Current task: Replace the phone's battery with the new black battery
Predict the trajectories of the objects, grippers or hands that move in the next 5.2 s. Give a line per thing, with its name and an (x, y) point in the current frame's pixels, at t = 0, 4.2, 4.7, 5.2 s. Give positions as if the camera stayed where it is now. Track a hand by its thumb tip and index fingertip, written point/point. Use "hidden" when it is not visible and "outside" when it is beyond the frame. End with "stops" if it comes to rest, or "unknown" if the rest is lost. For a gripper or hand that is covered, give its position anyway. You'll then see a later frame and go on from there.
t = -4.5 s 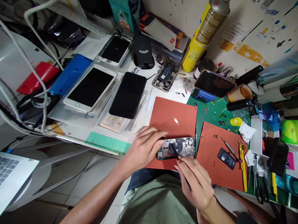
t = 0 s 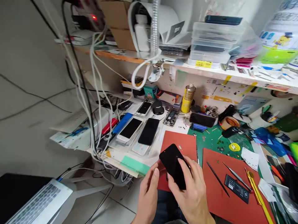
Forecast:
black phone display assembly: (175, 166) outside outside outside
blue rubber air blower: hidden (164, 210) (151, 217) (148, 217)
left hand: (155, 170)/(160, 161) (132, 217)/(149, 205) unknown
right hand: (174, 172)/(179, 160) (158, 220)/(165, 199) (150, 216)/(149, 208) (147, 217)/(146, 209)

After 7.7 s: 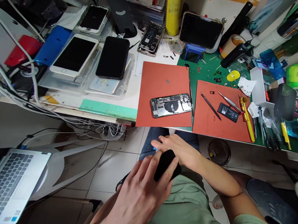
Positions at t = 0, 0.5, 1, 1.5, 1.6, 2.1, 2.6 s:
black phone display assembly: (167, 167) (168, 168) (165, 166) (135, 156) (129, 166) (143, 171) (144, 173)
blue rubber air blower: (156, 149) (155, 151) (156, 151) (169, 154) (179, 157) (166, 153) (166, 151)
left hand: (165, 174)/(177, 158) (166, 174)/(171, 154) (159, 175)/(176, 162) (137, 162)/(142, 141) (116, 153)/(141, 145) (130, 162)/(141, 150) (130, 163)/(138, 150)
right hand: (163, 151)/(157, 149) (160, 153)/(156, 152) (165, 154)/(155, 151) (166, 162)/(159, 147) (175, 165)/(171, 144) (162, 152)/(164, 147) (159, 151)/(165, 142)

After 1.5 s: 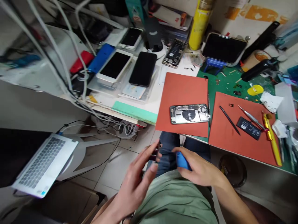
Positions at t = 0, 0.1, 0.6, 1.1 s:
black phone display assembly: (153, 157) (146, 165) (156, 173) (157, 175)
blue rubber air blower: (182, 161) (195, 165) (184, 159) (185, 157)
left hand: (155, 162)/(160, 143) (137, 151)/(156, 147) (147, 161)/(155, 152) (146, 163)/(152, 151)
right hand: (179, 168)/(172, 152) (191, 173)/(188, 151) (179, 157)/(184, 153) (176, 156)/(185, 148)

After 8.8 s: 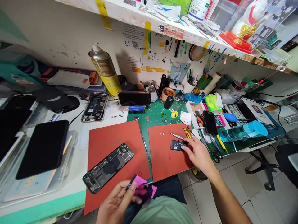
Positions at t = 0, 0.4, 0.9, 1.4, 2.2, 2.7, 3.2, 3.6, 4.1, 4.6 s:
black phone battery: (179, 146) (181, 149) (169, 163) stops
pink battery adhesive sheet: (142, 187) (142, 178) (136, 179) (138, 182) (143, 183) (152, 178) (159, 189) (156, 186) (155, 185) (148, 179)
translucent blue backing film: hidden hidden hidden hidden hidden hidden (168, 197) (162, 199) (162, 195) (173, 179)
translucent blue backing film: hidden hidden hidden hidden hidden hidden (149, 185) (147, 182) (147, 182) (140, 176)
left hand: (138, 181)/(136, 183) (134, 176)/(134, 178) (125, 182)/(125, 184) (128, 187)/(126, 186) (134, 186)/(131, 185) (144, 180)/(142, 182) (140, 182)/(150, 178) (150, 183)/(150, 186) (153, 181)/(148, 189) (147, 175)/(139, 183)
right hand: (186, 144)/(185, 140) (182, 150)/(184, 149) (181, 176)/(174, 164) (165, 180)/(175, 157) (185, 188)/(188, 172) (182, 189)/(179, 198) (170, 192)/(164, 190) (175, 187)/(169, 182) (168, 183)/(164, 184) (178, 203)/(176, 212)

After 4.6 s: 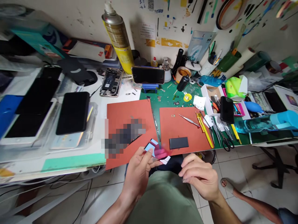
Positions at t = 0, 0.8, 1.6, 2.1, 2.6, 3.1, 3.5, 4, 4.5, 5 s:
pink battery adhesive sheet: (157, 152) (165, 160) (167, 165) (168, 165) (168, 158) (178, 160) (179, 153) (180, 154) (180, 154) (180, 143)
translucent blue backing film: (183, 154) (197, 140) stops
translucent blue backing film: (150, 147) (160, 151) (168, 157) (198, 137) stops
left hand: (157, 147)/(149, 153) (165, 152)/(163, 156) (173, 172)/(169, 153) (172, 165)/(170, 153) (172, 157)/(168, 147) (159, 149)/(165, 149) (159, 149)/(164, 146) (170, 150)/(167, 156) (174, 145)/(168, 152) (174, 135)/(168, 140)
right hand: (185, 176)/(183, 182) (185, 160)/(174, 159) (179, 155)/(174, 156) (205, 135)/(203, 136) (192, 167)/(186, 161) (191, 165)/(187, 161) (191, 159)/(189, 158) (193, 161)/(191, 160) (188, 158)/(185, 161) (190, 147)/(186, 154)

